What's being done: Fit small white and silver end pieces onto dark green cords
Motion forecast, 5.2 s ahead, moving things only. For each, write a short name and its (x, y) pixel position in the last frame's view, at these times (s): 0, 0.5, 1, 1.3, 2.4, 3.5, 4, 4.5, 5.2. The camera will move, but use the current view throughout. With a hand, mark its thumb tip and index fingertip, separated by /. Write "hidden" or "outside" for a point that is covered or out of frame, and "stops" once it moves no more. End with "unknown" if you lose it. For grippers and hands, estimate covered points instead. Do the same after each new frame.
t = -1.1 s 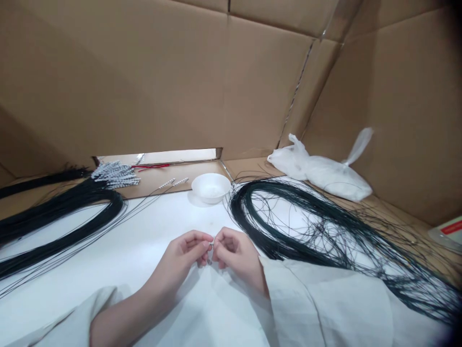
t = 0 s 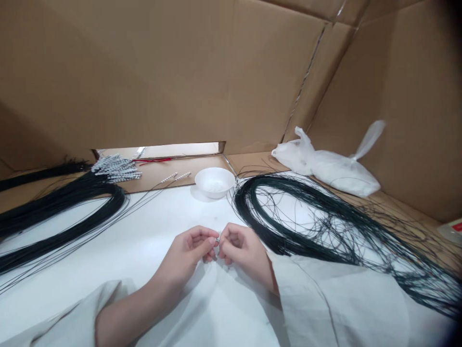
left hand: (220, 240)/(221, 240) (218, 239)/(223, 235) (219, 239)/(222, 240) (219, 240)/(221, 241) (208, 236)/(212, 236) (218, 245)/(217, 246) (220, 244)/(220, 243) (220, 241)/(222, 239) (218, 241)/(219, 242)

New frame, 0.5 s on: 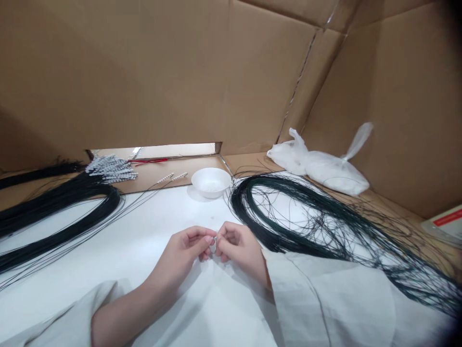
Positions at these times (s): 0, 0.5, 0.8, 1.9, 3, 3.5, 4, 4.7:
left hand: (214, 238)/(219, 234) (215, 238)/(218, 238) (215, 239)/(218, 239) (205, 235)/(208, 235) (214, 243)/(214, 244) (216, 242)/(216, 242) (216, 240)/(218, 237) (214, 240)/(215, 241)

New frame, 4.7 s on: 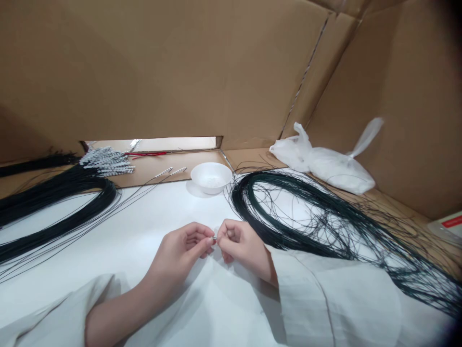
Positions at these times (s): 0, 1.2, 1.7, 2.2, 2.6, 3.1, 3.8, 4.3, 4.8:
dark green cord with white and silver beaded end: (215, 238) (215, 242) (211, 240) (210, 240) (211, 238) (212, 231) (217, 237) (231, 237) (229, 240)
left hand: (214, 238)/(214, 238) (211, 241)/(216, 242) (209, 235)/(213, 234) (204, 238)/(207, 238) (208, 235)/(211, 229) (196, 225)/(194, 226) (200, 236)/(204, 239) (211, 247)/(224, 246) (222, 245)/(217, 246)
right hand: (219, 243)/(221, 243) (218, 243)/(219, 245) (212, 240)/(214, 242) (218, 247)/(215, 243) (211, 240)/(215, 238) (227, 243)/(234, 256) (229, 239)/(233, 254) (240, 238)/(244, 256) (241, 236)/(244, 254)

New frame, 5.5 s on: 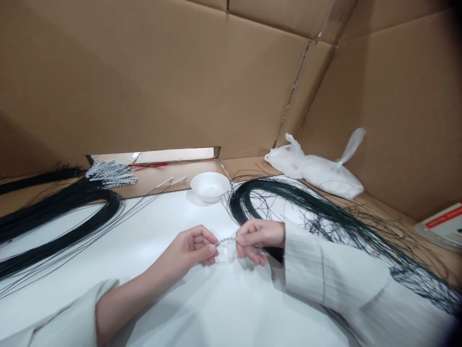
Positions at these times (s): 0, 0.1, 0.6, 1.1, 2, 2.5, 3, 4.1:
dark green cord with white and silver beaded end: (226, 241) (226, 240) (221, 244) (218, 241) (112, 146) (271, 190) (138, 345) (158, 277)
left hand: (218, 246)/(216, 244) (217, 244)/(215, 244) (209, 246)/(207, 242) (207, 241)/(214, 241) (22, 137)/(21, 125) unknown
right hand: (238, 239)/(241, 256) (237, 238)/(241, 255) (232, 243)/(235, 260) (229, 243)/(231, 259) (279, 184)/(274, 198) (273, 192)/(277, 203) (167, 317)/(162, 323) (174, 263)/(172, 275)

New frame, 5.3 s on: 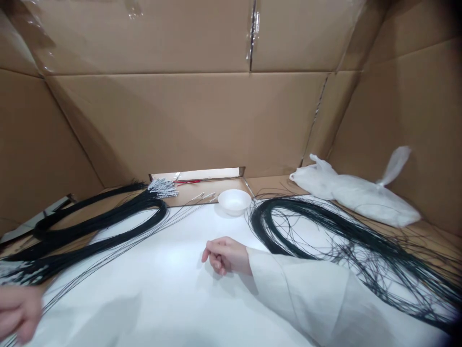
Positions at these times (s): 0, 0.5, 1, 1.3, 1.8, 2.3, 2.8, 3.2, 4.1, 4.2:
plain dark green cord: hidden hidden hidden (286, 237) (291, 236) (292, 228) (311, 213) (292, 231) stops
right hand: (204, 242)/(203, 261) (201, 253)/(200, 265) (275, 253)/(278, 249) (294, 249)/(293, 247) (294, 238)/(298, 245) (303, 230)/(304, 237) (369, 204)/(361, 209) (300, 228)/(299, 237) (305, 224)/(308, 237) (296, 228)/(301, 241)

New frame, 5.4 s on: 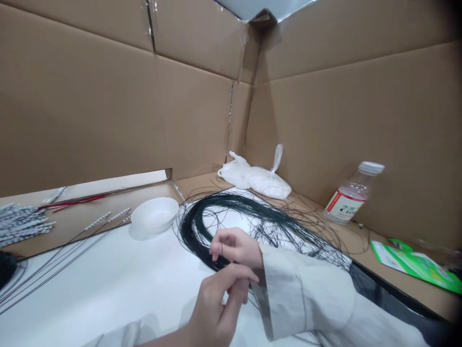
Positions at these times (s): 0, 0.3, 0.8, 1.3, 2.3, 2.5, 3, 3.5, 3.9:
plain dark green cord: (222, 253) (237, 210) (228, 186) (284, 171) (234, 222) (235, 231) (236, 233) (235, 231) (235, 227)
left hand: (242, 279)/(257, 284) (206, 235)/(211, 234) unknown
right hand: (213, 249)/(213, 255) (267, 184)/(264, 189) (398, 153)/(394, 152) (390, 243)/(385, 270) (253, 208)/(248, 217) (271, 230)/(267, 233) (260, 223)/(256, 223) (254, 224)/(253, 223) (252, 219)/(250, 219)

